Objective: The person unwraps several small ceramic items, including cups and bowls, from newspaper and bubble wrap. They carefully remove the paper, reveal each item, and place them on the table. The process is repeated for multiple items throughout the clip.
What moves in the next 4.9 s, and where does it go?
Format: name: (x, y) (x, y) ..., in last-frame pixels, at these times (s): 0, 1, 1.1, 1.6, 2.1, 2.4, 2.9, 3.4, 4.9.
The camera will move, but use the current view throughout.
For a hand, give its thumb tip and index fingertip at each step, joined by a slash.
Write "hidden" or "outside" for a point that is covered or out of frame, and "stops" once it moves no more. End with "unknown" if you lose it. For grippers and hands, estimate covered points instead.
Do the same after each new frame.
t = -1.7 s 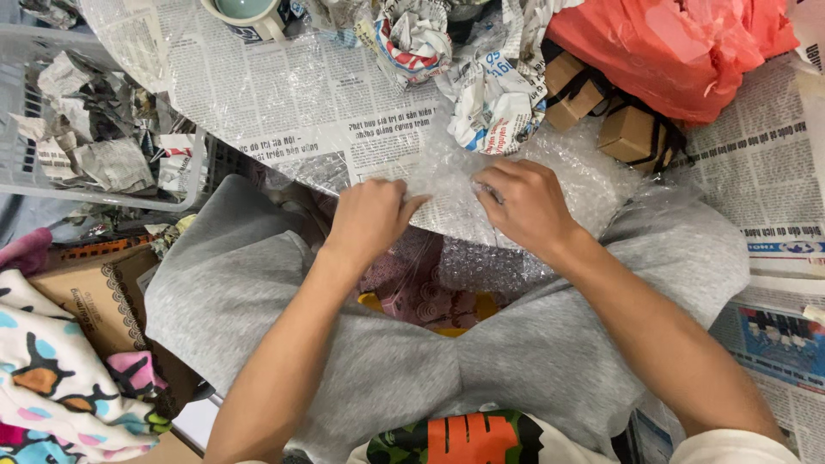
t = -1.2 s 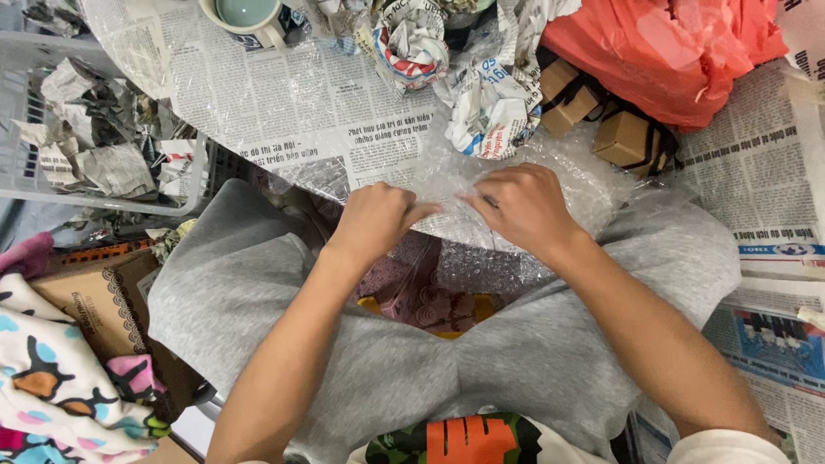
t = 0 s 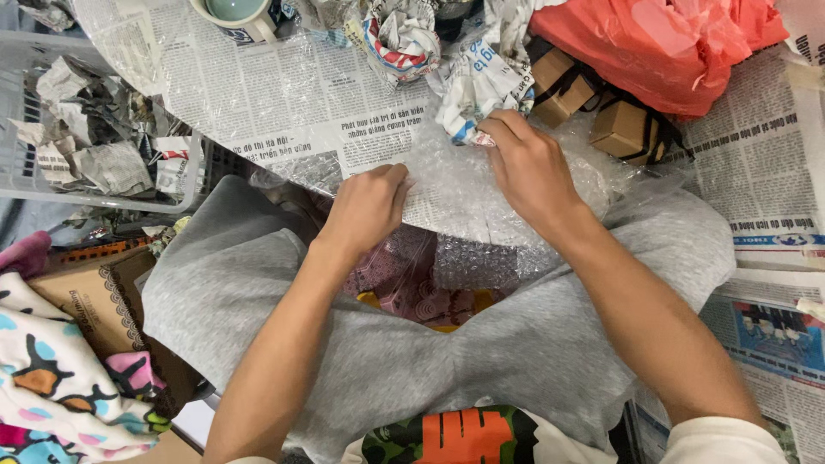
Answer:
newspaper sheet with blue lettering: (485, 95) (424, 195) (426, 195) (421, 178) (420, 199) (418, 205) (435, 211) (443, 205) (415, 147)
left hand: (406, 185)/(399, 181) (417, 194)/(422, 176) (420, 193)/(426, 173) (391, 146)/(427, 153) (404, 157)/(412, 147) (387, 145)/(400, 143) (421, 171)/(432, 163) (446, 206)/(408, 138) (343, 136)/(363, 127)
right hand: (491, 148)/(482, 125) (440, 231)/(451, 182) (440, 220)/(458, 176) (459, 214)/(464, 203) (484, 247)/(448, 215) (483, 271)/(469, 264) (477, 197)/(488, 132) (471, 204)/(462, 169) (474, 166)/(470, 145)

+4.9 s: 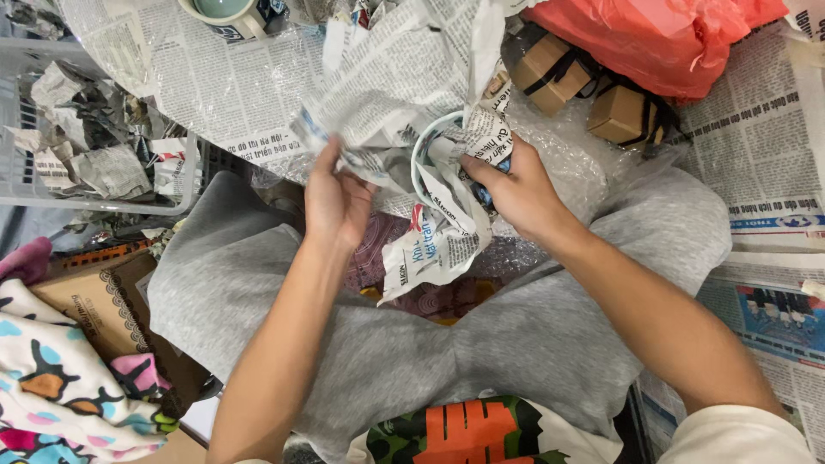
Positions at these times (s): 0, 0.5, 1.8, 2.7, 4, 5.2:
light blue floral ceramic bowl: (454, 161) (446, 174) (416, 150) (476, 158) (521, 130) (216, 74)
newspaper sheet with blue lettering: (406, 142) (413, 154) (475, 156) (453, 216) (443, 208) (415, 260)
left hand: (332, 132)/(353, 123) (414, 176)/(419, 154) (389, 168)/(391, 151) (420, 188)/(420, 140) (423, 209)/(426, 182) (402, 232)/(417, 192)
right hand: (465, 159)/(461, 138) (454, 170)/(479, 115) (533, 145)/(579, 67) (497, 147)/(503, 143) (545, 127)/(558, 131) (242, 63)/(263, 92)

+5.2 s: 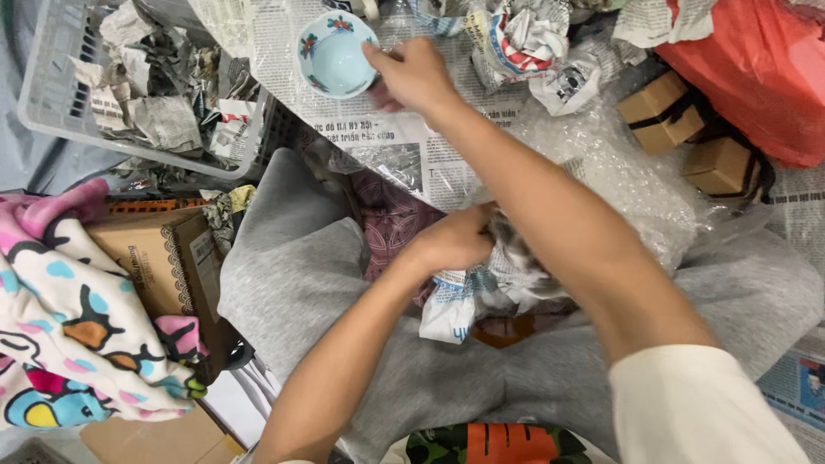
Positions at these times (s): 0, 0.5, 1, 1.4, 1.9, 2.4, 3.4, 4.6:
newspaper sheet with blue lettering: (487, 273) (561, 286) (587, 193) (600, 244) (615, 313) (598, 303) (569, 223) (698, 185)
left hand: (481, 244)/(500, 205) (512, 233)/(555, 202) (484, 196)/(495, 161) (492, 207)/(516, 193) (471, 315)/(528, 290) (513, 315)/(560, 293) (529, 235)/(539, 155) (539, 191)/(541, 191)
right hand: (364, 47)/(372, 78) (676, 96)/(580, 109) (808, 194)/(653, 148) (615, 243)/(614, 185) (663, 288)/(656, 283) (615, 257)/(608, 220) (558, 235)/(556, 199) (720, 167)/(786, 144)

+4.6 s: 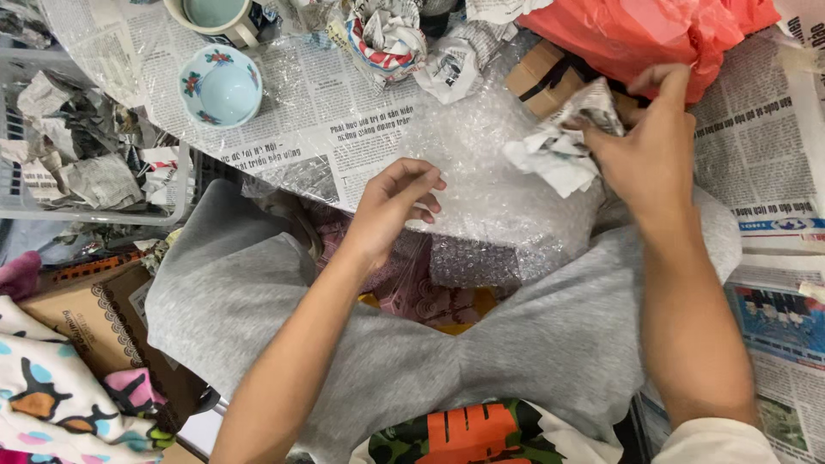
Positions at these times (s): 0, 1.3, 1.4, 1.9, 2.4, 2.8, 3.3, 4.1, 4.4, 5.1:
newspaper sheet with blue lettering: (567, 142) (578, 104) (580, 102) (580, 113) stops
cup wrapped in red-printed newspaper: (385, 44) (385, 44) (385, 44) (385, 44) (385, 44) (385, 44) (378, 33) (421, 134) (415, 145) (397, 168)
left hand: (430, 178)/(436, 177) (447, 207)/(450, 196) (448, 207)/(451, 195) (431, 191)/(435, 175) (420, 186)/(423, 171) (390, 144)/(342, 75) (383, 76)/(365, 39) (420, 182)/(420, 167) (407, 186)/(339, 117) (361, 148)/(378, 120)
right hand: (584, 122)/(633, 89) (581, 135)/(583, 118) (577, 135)/(585, 117) (518, 91)/(547, 52) (461, 179)/(474, 145) (454, 179)/(465, 129) (441, 197)/(444, 150) (431, 193)/(433, 124) (434, 184)/(439, 135) (453, 156)/(444, 144)

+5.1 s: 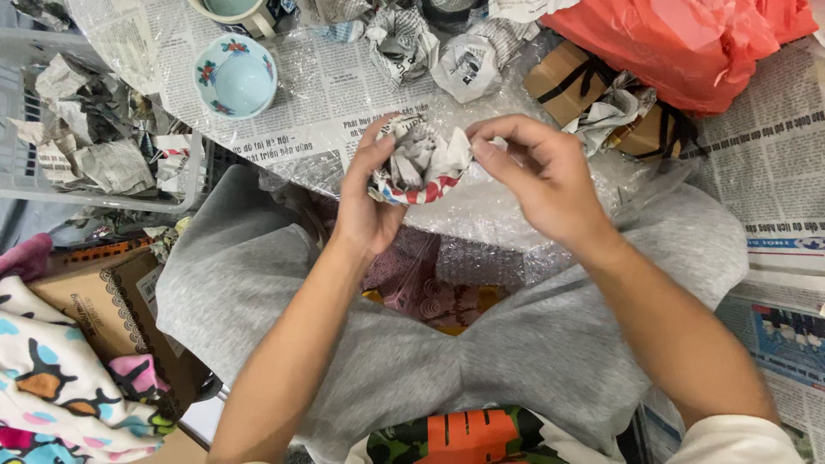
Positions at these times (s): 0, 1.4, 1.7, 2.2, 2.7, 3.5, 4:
cup wrapped in red-printed newspaper: (420, 161) (442, 178) (444, 181) (441, 180) (441, 185) (438, 180) (447, 182)
small crumpled newspaper scrap: (445, 155) (499, 106) (532, 85) (512, 92) stops
left hand: (383, 141)/(400, 113) (415, 149)/(430, 130) (419, 150)/(434, 133) (427, 158)/(439, 136) (434, 163)/(442, 140) (396, 130)/(440, 128) (392, 132)/(441, 136)
right hand: (476, 153)/(467, 141) (535, 112)/(537, 103) (538, 96)/(551, 83) (464, 203)/(466, 174) (461, 196)/(466, 178) (459, 189)/(465, 174) (508, 128)/(502, 117)

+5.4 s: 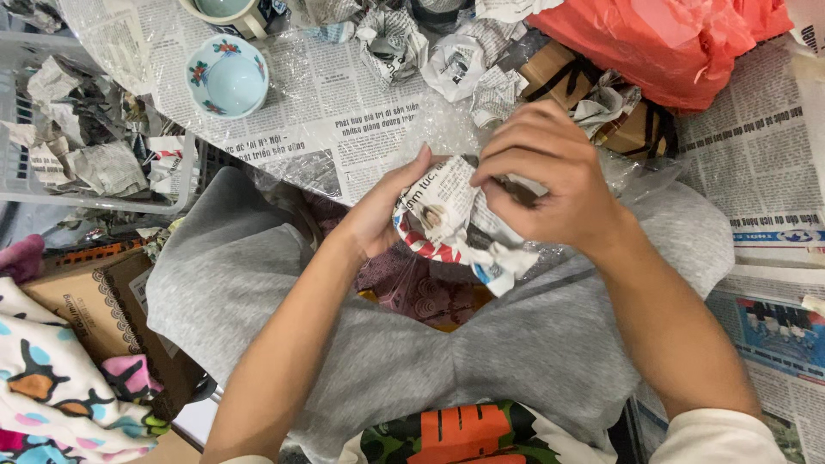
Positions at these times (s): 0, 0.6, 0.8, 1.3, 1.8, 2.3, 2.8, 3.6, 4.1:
cup wrapped in red-printed newspaper: (449, 217) (447, 241) (442, 237) (421, 173) (426, 185) (425, 178) (416, 170) (458, 202) (423, 169)
left hand: (420, 148)/(460, 166) (415, 151)/(452, 172) (410, 149)/(448, 167) (391, 132)/(421, 136) (409, 142)/(432, 152) (417, 147)/(433, 142) (391, 135)/(423, 139) (445, 177)/(453, 161) (406, 159)/(427, 148)
right hand: (486, 175)/(480, 177) (511, 135)/(500, 112) (517, 147)/(497, 118) (442, 195)/(443, 176) (434, 181)/(438, 165) (442, 198)/(444, 171) (436, 182)/(438, 163) (467, 134)/(474, 114) (436, 186)/(436, 153)

